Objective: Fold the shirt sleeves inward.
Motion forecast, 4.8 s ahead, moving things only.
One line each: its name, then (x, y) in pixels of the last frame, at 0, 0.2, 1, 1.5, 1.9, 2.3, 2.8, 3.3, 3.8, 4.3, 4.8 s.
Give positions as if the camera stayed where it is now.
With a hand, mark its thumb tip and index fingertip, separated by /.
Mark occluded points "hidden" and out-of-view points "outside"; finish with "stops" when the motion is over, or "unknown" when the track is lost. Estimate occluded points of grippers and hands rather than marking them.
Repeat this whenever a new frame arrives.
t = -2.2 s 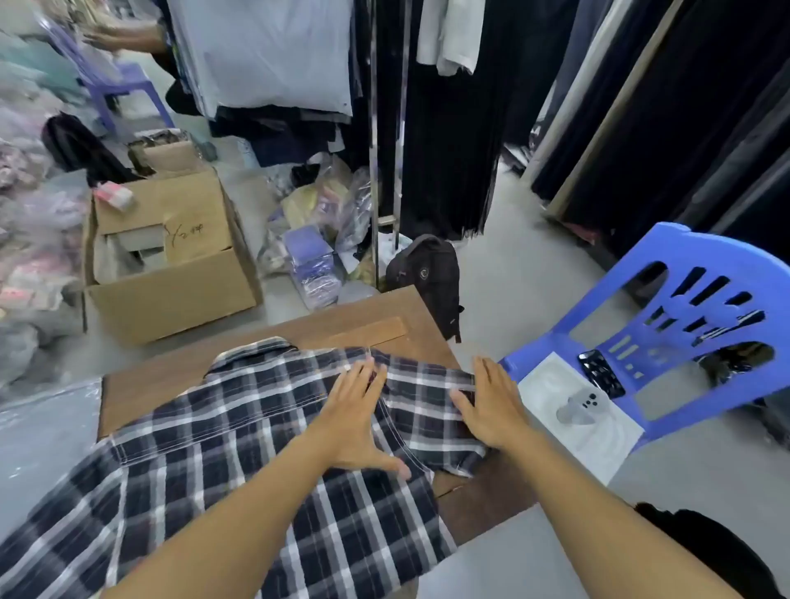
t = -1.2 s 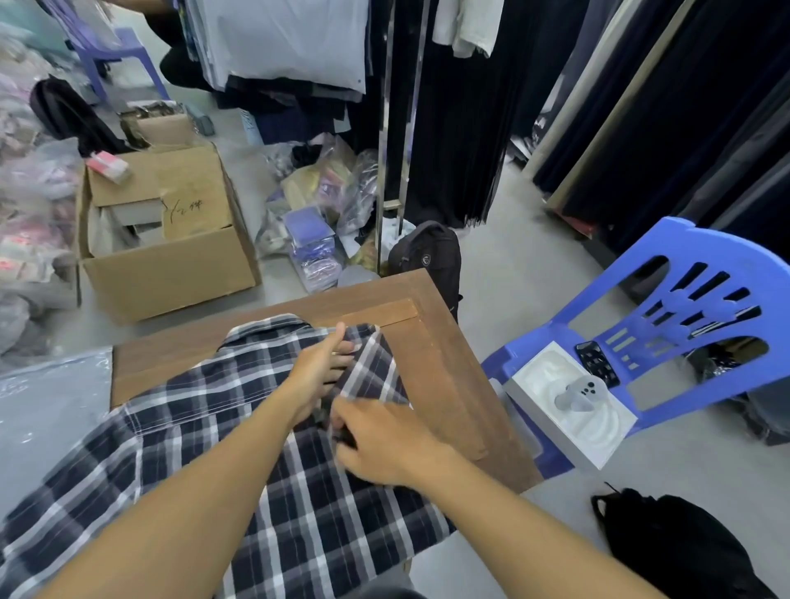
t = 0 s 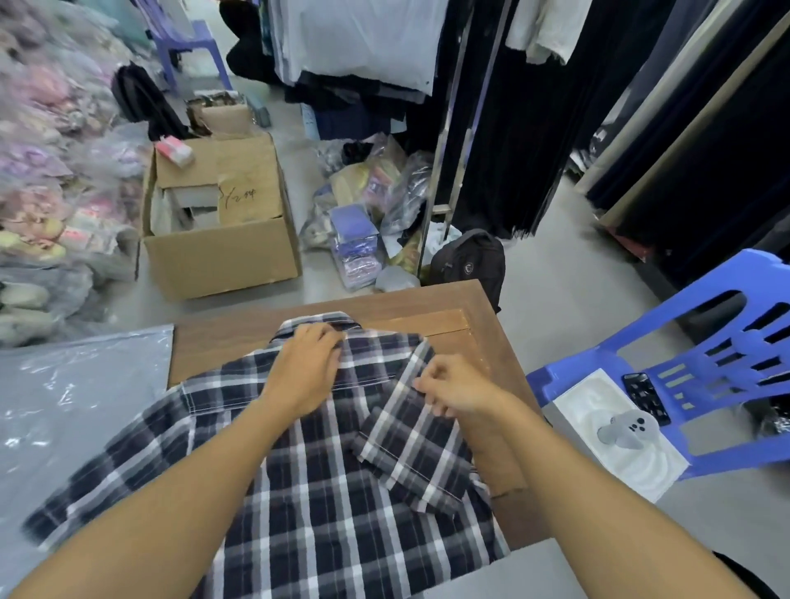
dark plaid shirt: (327, 494) (324, 499) (360, 453) (339, 461) (330, 461) (351, 463) (365, 459) (368, 459) (366, 455) (376, 447) (349, 394)
left hand: (340, 347)/(341, 332) (231, 356)/(224, 351) (257, 323)/(250, 326) (157, 419)/(130, 426) (148, 417)/(128, 426) (305, 389)/(297, 391) (242, 463)/(240, 448) (240, 512)/(231, 493) (304, 472)/(274, 354) (261, 355)/(241, 339) (232, 272)/(230, 264)
right hand: (414, 382)/(424, 386) (420, 351)/(425, 342) (445, 322)/(458, 307) (248, 336)/(244, 328) (242, 342)/(245, 341) (259, 310)/(267, 323) (306, 397)/(321, 381) (340, 396)/(334, 386) (333, 409)/(328, 386) (464, 321)/(469, 309) (439, 265)/(437, 260)

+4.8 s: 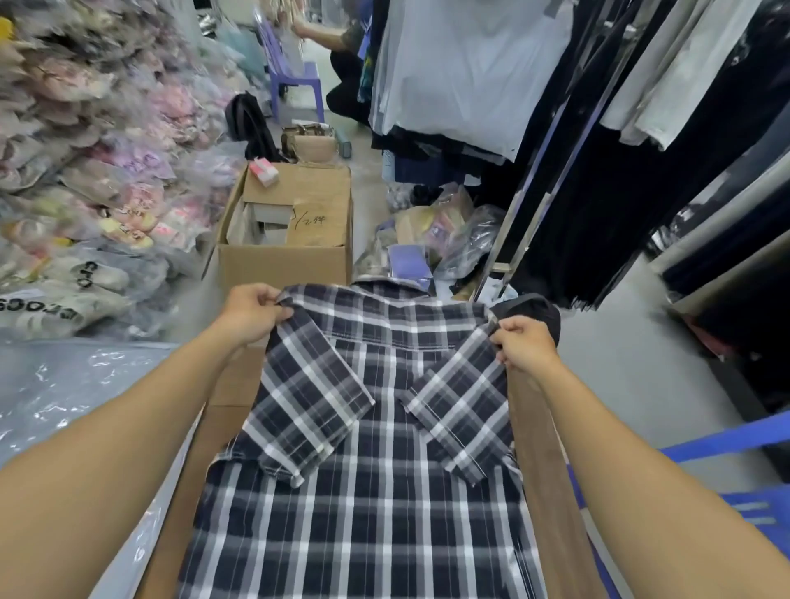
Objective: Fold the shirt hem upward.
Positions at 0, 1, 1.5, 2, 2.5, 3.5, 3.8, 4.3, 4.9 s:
dark plaid shirt: (377, 463) (367, 417) (370, 442) (378, 439) (375, 441) (378, 453) (377, 455) (388, 463) (331, 466)
left hand: (291, 313)/(291, 304) (219, 373)/(233, 336) (232, 443)/(224, 442) (249, 413)/(262, 409) (279, 412)/(271, 397) (371, 475)/(378, 359) (371, 487)/(381, 364) (389, 467)/(364, 368) (244, 353)/(255, 369)
right hand: (496, 341)/(494, 336) (515, 387)/(494, 379) (482, 438)/(499, 441) (477, 419)/(469, 409) (473, 429)/(464, 417) (451, 375)/(473, 396) (464, 421)/(469, 412) (415, 407)/(421, 382) (249, 431)/(259, 420)

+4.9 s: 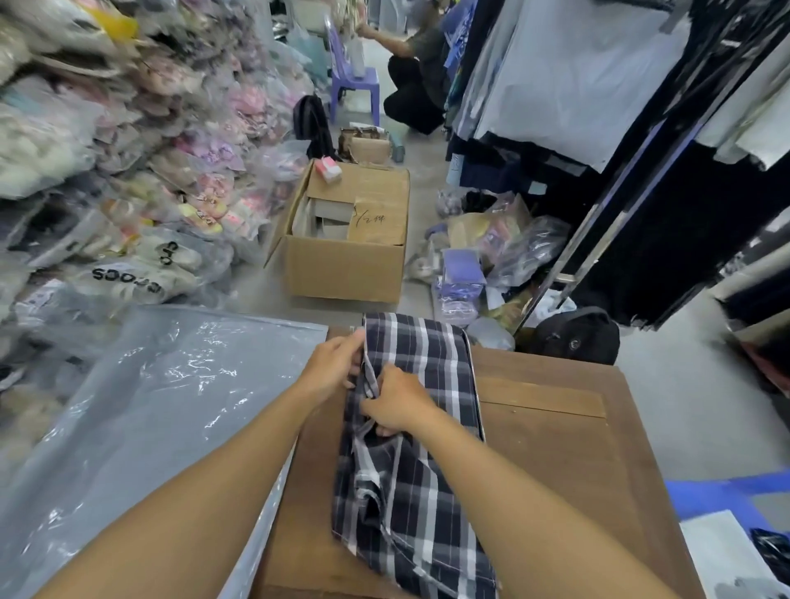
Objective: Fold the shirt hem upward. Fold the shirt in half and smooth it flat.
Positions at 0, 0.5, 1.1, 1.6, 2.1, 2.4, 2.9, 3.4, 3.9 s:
dark plaid shirt: (413, 451) (413, 454) (404, 445) (399, 446) (399, 450) (399, 450) (399, 450) (397, 455) (467, 465)
left hand: (364, 331)/(368, 348) (353, 355)/(358, 356) (404, 450)/(399, 340) (409, 448)/(400, 342) (424, 433)/(392, 336) (427, 496)/(404, 387) (430, 434)/(407, 389) (410, 336)/(401, 346) (393, 396)/(388, 402)
right hand: (364, 404)/(374, 395) (336, 441)/(341, 421) (442, 331)/(442, 316) (439, 338)/(448, 323) (412, 360)/(417, 332) (421, 413)/(429, 372) (438, 438)/(451, 408) (462, 470)/(477, 460) (535, 435)/(529, 423)

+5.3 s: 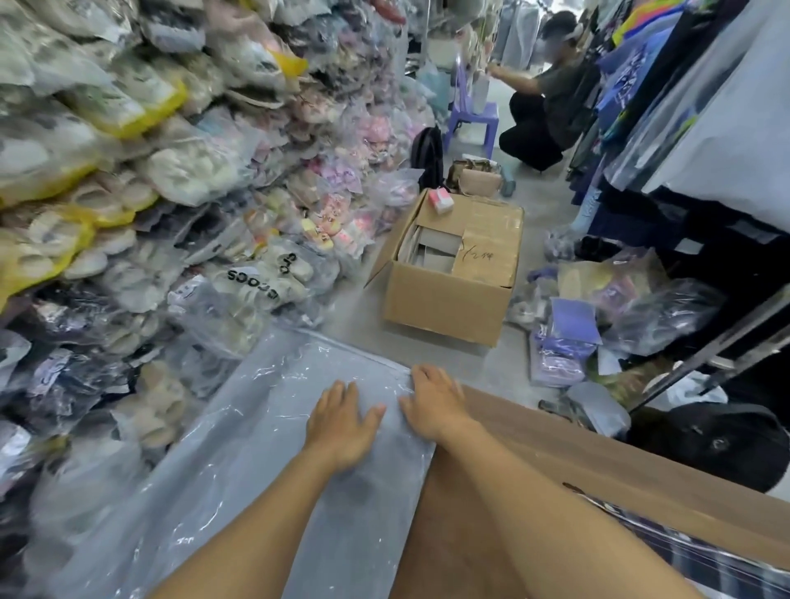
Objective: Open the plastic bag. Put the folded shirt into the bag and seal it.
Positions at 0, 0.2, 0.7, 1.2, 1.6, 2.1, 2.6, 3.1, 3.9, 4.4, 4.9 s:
dark plaid shirt: (704, 562) (704, 562) (704, 562) (704, 562) (704, 562) (704, 562) outside outside outside (592, 587) outside
clear gray plastic zip bag: (259, 475) (263, 482) (316, 503) (380, 572) (423, 538) (466, 501) (427, 490) (422, 494) (390, 527) (412, 543) (418, 534)
left hand: (379, 401)/(350, 380) (384, 380)/(365, 379) (445, 407)/(443, 421) (520, 473)/(488, 482) (459, 398)/(448, 422) (484, 404)/(470, 382) (495, 478)/(477, 446) (497, 482)/(484, 448) (498, 503)/(498, 491) (525, 510)/(513, 486) (520, 522)/(513, 501)
right hand: (402, 394)/(412, 375) (410, 404)/(421, 385) (453, 476)/(453, 465) (496, 440)/(493, 459) (538, 480)/(539, 491) (524, 514)/(523, 520) outside/(552, 561) (520, 567)/(511, 550) (505, 521)/(480, 512) (720, 566)/(763, 534) outside/(708, 566)

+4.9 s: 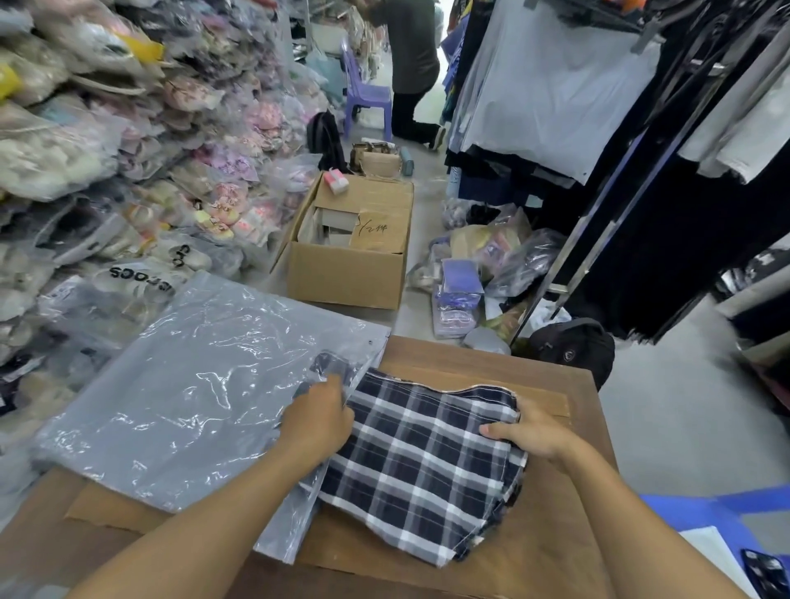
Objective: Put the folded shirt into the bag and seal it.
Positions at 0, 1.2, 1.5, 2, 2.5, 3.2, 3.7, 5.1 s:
dark plaid shirt: (407, 455) (241, 388) (258, 385) (285, 404) (297, 399) (319, 401) (314, 401) (383, 399)
clear gray plastic zip bag: (222, 401) (245, 401) (262, 403) (285, 416) (295, 410) (324, 409) (321, 410) (389, 399)
left hand: (343, 403)/(340, 392) (362, 409)/(362, 404) (379, 416)/(380, 407) (436, 330)/(440, 326) (449, 333)/(448, 342) (445, 289)/(451, 304) (443, 315)/(442, 309) (332, 427)/(360, 332)
right hand: (477, 433)/(481, 407) (354, 396)/(351, 392) (441, 365)/(433, 369) (455, 346)/(450, 358) (450, 353)/(454, 366) (438, 559)/(443, 554) (430, 438)/(437, 444) (409, 413)/(438, 345)

